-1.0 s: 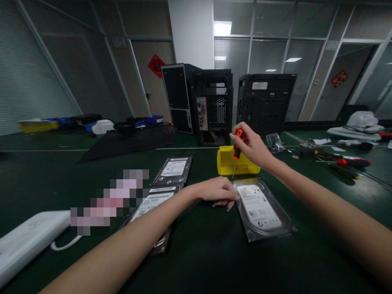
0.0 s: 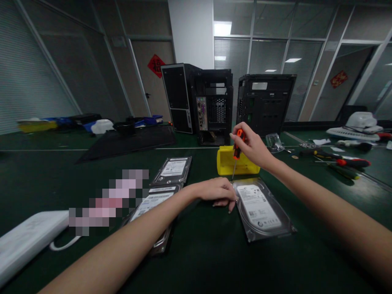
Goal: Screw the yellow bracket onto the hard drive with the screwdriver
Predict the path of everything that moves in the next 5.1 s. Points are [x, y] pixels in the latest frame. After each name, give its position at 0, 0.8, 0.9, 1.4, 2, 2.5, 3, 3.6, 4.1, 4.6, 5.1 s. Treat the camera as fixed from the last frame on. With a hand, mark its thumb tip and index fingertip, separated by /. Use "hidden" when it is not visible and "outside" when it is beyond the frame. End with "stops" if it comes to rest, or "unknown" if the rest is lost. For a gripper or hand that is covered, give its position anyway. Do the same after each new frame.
orange and black screwdriver: [236, 153] [234, 154] [234, 154] [242, 145] [243, 167] [239, 170] [241, 171] [242, 169] stops
right hand: [233, 138]/[234, 137] [228, 144]/[227, 134] [229, 142]/[226, 133] [244, 128]/[237, 121] [247, 154]/[237, 141] [237, 161]/[238, 154] [245, 159]/[236, 160] [239, 161]/[237, 162] [235, 162]/[227, 159] [235, 151]/[234, 158] [232, 148]/[240, 155]

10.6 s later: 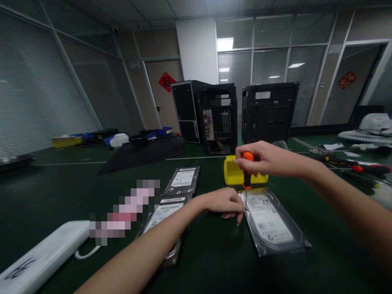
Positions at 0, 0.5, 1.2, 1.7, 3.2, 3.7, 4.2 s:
right hand: [239, 168]/[246, 170] [236, 166]/[246, 169] [243, 166]/[244, 170] [241, 163]/[239, 165] [238, 166]/[231, 166] [245, 166]/[234, 166] [239, 166]/[241, 164]

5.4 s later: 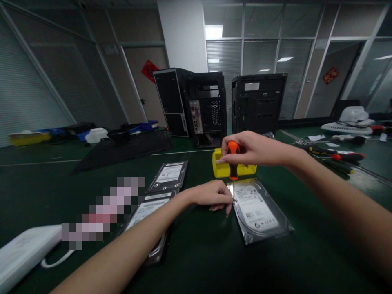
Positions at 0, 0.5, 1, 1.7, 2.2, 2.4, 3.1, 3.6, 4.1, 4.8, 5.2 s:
right hand: [223, 164]/[226, 161] [223, 154]/[228, 158] [227, 157]/[229, 161] [221, 157]/[227, 157] [223, 156]/[222, 161] [221, 161]/[217, 158] [225, 158]/[226, 165] [221, 157]/[221, 159] [223, 150]/[230, 159] [221, 157]/[219, 162] [217, 150]/[227, 156]

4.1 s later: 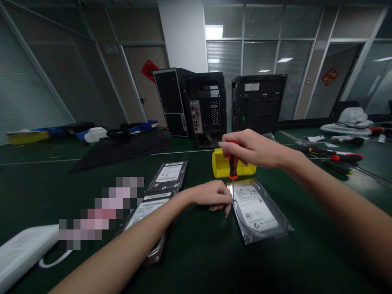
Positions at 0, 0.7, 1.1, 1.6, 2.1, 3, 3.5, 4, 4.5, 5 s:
orange and black screwdriver: [233, 170] [232, 171] [232, 170] [234, 171] [244, 168] [236, 170] stops
right hand: [223, 150]/[230, 159] [222, 157]/[219, 162] [217, 150]/[227, 156] [232, 161]/[226, 167] [248, 160]/[240, 161] [234, 168]/[231, 160] [216, 142]/[223, 157] [219, 150]/[224, 161] [217, 150]/[233, 162] [224, 157]/[230, 161]

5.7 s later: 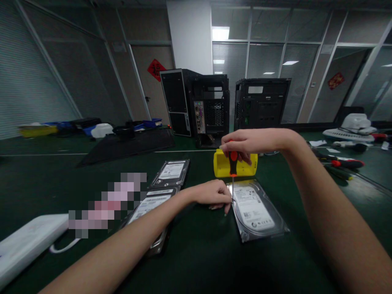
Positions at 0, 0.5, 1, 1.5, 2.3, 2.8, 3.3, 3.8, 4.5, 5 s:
right hand: [222, 152]/[228, 158] [222, 159]/[237, 163] [225, 146]/[243, 159] [225, 150]/[234, 162] [214, 149]/[235, 162] [229, 167]/[231, 165] [228, 161]/[236, 161] [227, 143]/[237, 154] [225, 144]/[233, 155] [222, 155]/[230, 150]

